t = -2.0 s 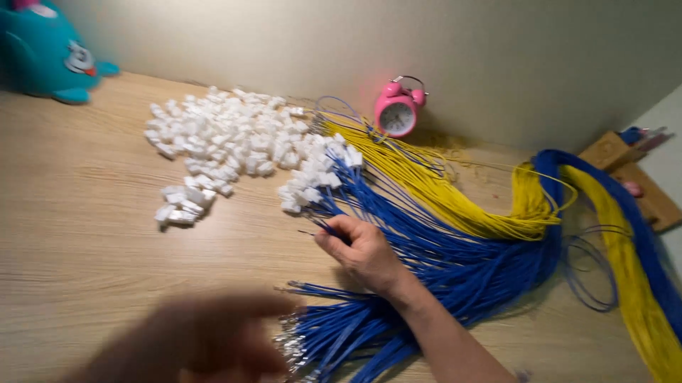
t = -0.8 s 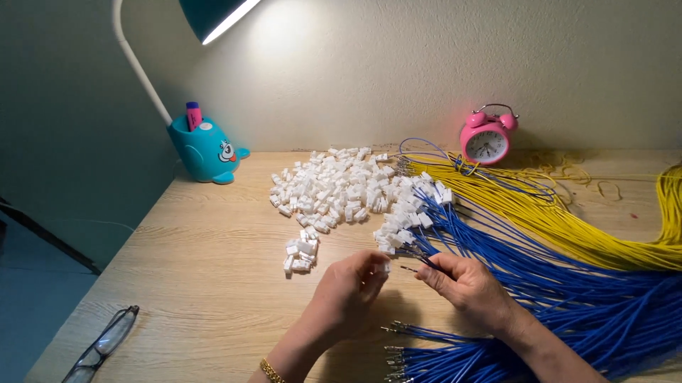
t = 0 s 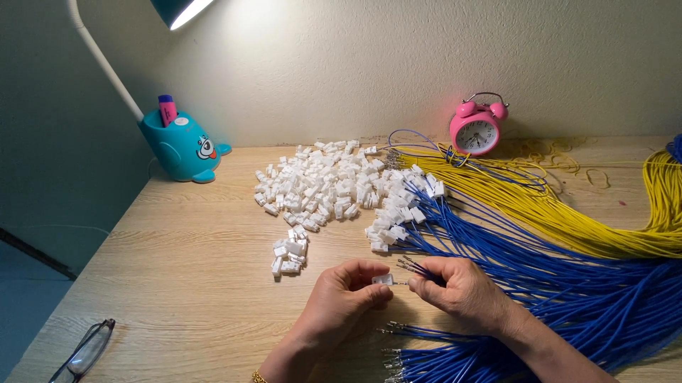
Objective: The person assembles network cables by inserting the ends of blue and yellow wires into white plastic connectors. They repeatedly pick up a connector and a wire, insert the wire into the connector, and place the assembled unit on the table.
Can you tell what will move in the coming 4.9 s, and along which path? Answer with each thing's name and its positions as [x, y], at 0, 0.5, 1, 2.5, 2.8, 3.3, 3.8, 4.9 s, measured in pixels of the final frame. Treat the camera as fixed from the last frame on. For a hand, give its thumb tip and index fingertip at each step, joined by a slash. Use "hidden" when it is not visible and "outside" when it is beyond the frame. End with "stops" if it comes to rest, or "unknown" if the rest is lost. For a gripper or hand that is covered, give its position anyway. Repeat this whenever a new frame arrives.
small bunch of blue wires: [428, 274] [428, 280] [423, 282] [422, 252] [420, 249] [412, 268] [424, 259] [427, 263]
white plastic connector: [383, 280] [398, 283] [399, 289] hidden hidden hidden hidden hidden
left hand: [391, 290]/[388, 272] [396, 283]/[397, 273] [400, 288]/[399, 281] [303, 248]/[304, 242] [345, 239]/[349, 236] [383, 267]/[391, 265] [381, 271]/[387, 262] [376, 263]/[385, 262]
right hand: [410, 282]/[422, 295] [407, 285]/[420, 298] [405, 287]/[418, 302] [421, 264]/[415, 258] [418, 260]/[418, 262] [409, 277]/[408, 278] [411, 269]/[419, 282] [412, 272]/[423, 284]

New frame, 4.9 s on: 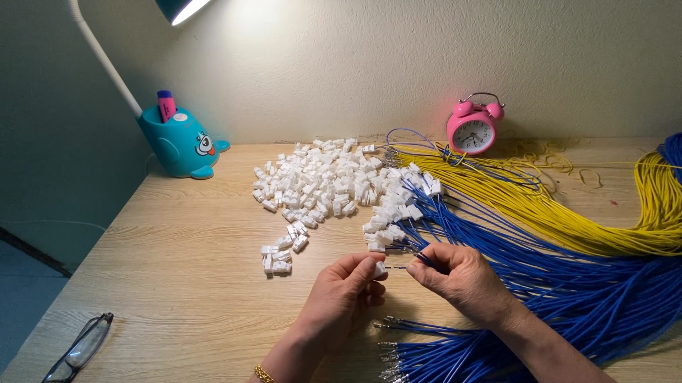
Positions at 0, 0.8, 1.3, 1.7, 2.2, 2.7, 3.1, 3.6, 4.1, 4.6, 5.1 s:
small bunch of blue wires: [424, 259] [427, 263] [426, 262] [427, 263] [429, 260] [427, 263] [419, 258] [435, 237] [408, 262] [409, 267] [413, 262]
white plastic connector: [379, 269] [386, 271] [386, 272] [388, 271] [388, 271] [393, 275] [392, 262] hidden hidden hidden hidden
left hand: [374, 259]/[383, 258] [380, 271]/[383, 262] [380, 270]/[384, 262] [382, 270]/[384, 263] [381, 270]/[386, 261] [388, 274]/[391, 266] [378, 267]/[381, 253] [305, 251]/[297, 237] [307, 248]/[311, 250] [379, 263]/[388, 259] [384, 270]/[387, 270]
right hand: [409, 267]/[420, 279] [409, 274]/[425, 284] [407, 273]/[426, 284] [409, 274]/[425, 286] [408, 272]/[421, 283] [405, 276]/[415, 285] [408, 264]/[409, 272] [427, 247]/[415, 237] [405, 271]/[410, 281] [402, 274]/[407, 279] [406, 269]/[408, 281]

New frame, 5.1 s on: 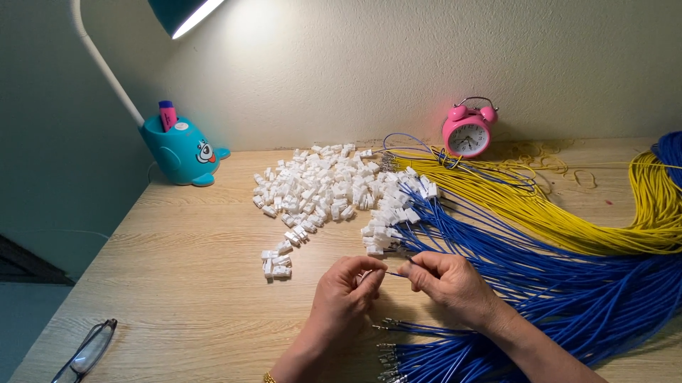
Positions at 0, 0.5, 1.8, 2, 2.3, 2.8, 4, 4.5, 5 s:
small bunch of blue wires: [410, 264] [421, 257] [421, 265] [421, 265] [421, 269] [424, 268] [423, 270] [420, 266] [421, 260]
white plastic connector: hidden [366, 269] [377, 278] [378, 277] [378, 279] [379, 278] [383, 280] [383, 275] [383, 270]
left hand: [382, 272]/[385, 272] [376, 276]/[374, 254] [383, 287]/[381, 260] [385, 286]/[380, 258] [386, 288]/[379, 257] [389, 288]/[378, 254] [393, 289]/[382, 259] [391, 284]/[379, 251] [388, 280]/[380, 255]
right hand: [403, 271]/[406, 283] [410, 266]/[415, 279] [406, 279]/[418, 287] [406, 280]/[417, 287] [405, 282]/[416, 291] [403, 283]/[410, 290] [402, 284]/[411, 291] [400, 279]/[402, 284] [400, 274]/[404, 279]

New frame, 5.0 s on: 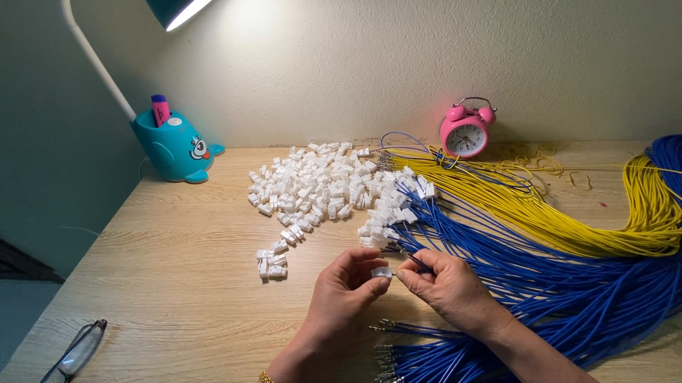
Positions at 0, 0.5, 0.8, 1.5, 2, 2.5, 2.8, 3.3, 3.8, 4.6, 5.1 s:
small bunch of blue wires: [420, 263] [416, 271] [416, 272] [411, 259] [400, 264] [397, 269] [398, 272] [397, 271] [401, 262] [398, 267] [411, 265]
small cluster of white connectors: [272, 265] [272, 265] [272, 265] [272, 265] [286, 266] [302, 267] [337, 291] [328, 281] [327, 280] stops
left hand: [387, 283]/[379, 257] [387, 282]/[379, 258] [388, 280]/[380, 260] [384, 267]/[384, 248] [311, 254]/[319, 237] [320, 279]/[302, 240] [351, 305]/[331, 256] [348, 301]/[350, 295] [366, 256]/[377, 250] [383, 268]/[386, 268] [366, 258]/[366, 244]
right hand: [399, 277]/[403, 282] [398, 278]/[406, 288] [398, 278]/[409, 290] [406, 273]/[405, 261] [401, 273]/[401, 284] [398, 276]/[396, 284] [397, 279]/[395, 286] [398, 281]/[398, 279] [403, 269]/[402, 274] [401, 272]/[405, 280] [404, 273]/[411, 281]

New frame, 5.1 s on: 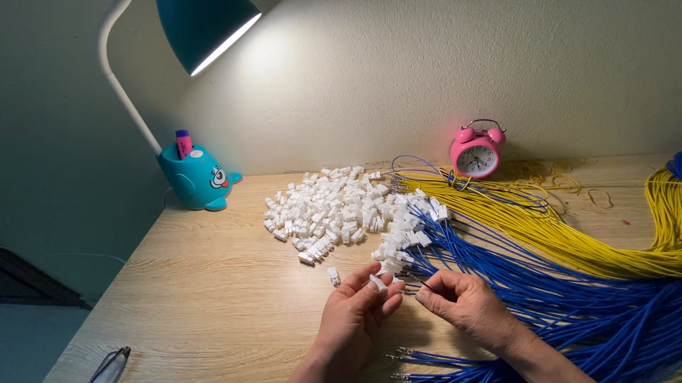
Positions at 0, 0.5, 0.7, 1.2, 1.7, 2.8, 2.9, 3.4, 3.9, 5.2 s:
small bunch of blue wires: [425, 287] [425, 288] [424, 289] [418, 291] [426, 289] [421, 268] [418, 281] [410, 289] [412, 295] [420, 297]
white plastic connector: [377, 283] [392, 286] [394, 286] [398, 289] [402, 294] [394, 284] stops
white plastic connector: hidden hidden hidden hidden hidden hidden hidden hidden [343, 270] [388, 295]
left hand: [379, 281]/[379, 266] [385, 281]/[385, 273] [387, 282]/[383, 280] [393, 286]/[388, 284] [393, 286]/[391, 287] [347, 278]/[339, 268] [364, 299]/[344, 274] [349, 298]/[330, 283] [346, 274]/[347, 259] [395, 303]/[389, 272]
right hand: [418, 296]/[426, 304] [420, 298]/[429, 304] [420, 300]/[431, 306] [420, 299]/[433, 307] [419, 300]/[431, 309] [430, 283]/[420, 263] [421, 295]/[413, 273] [417, 299]/[415, 297] [415, 301]/[413, 304] [425, 296]/[434, 313]

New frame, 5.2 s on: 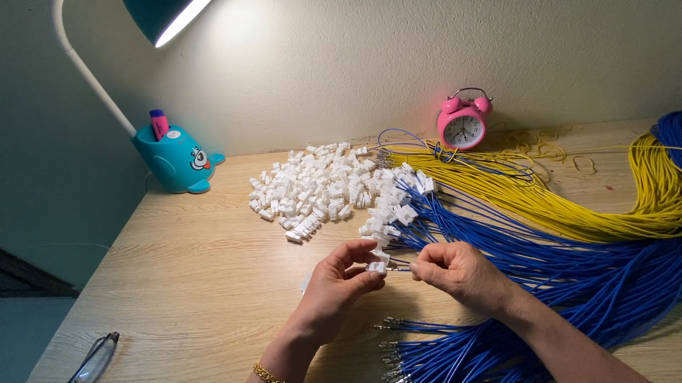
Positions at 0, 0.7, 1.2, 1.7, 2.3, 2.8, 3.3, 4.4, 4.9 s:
small bunch of blue wires: hidden hidden hidden [426, 329] [426, 329] [426, 329] [419, 328] [413, 252] [404, 263]
left hand: [382, 276]/[376, 246] [384, 278]/[378, 247] [388, 280]/[381, 249] [391, 275]/[384, 250] [390, 274]/[383, 253] [329, 251]/[323, 221] [330, 296]/[321, 265] [372, 272]/[372, 251] [382, 262]/[385, 268]
right hand: [412, 268]/[421, 283] [411, 271]/[417, 284] [407, 273]/[413, 285] [408, 267]/[411, 278] [405, 271]/[412, 280] [440, 234]/[441, 206] [444, 357]/[427, 328] [416, 261]/[415, 267] [407, 276]/[410, 277]

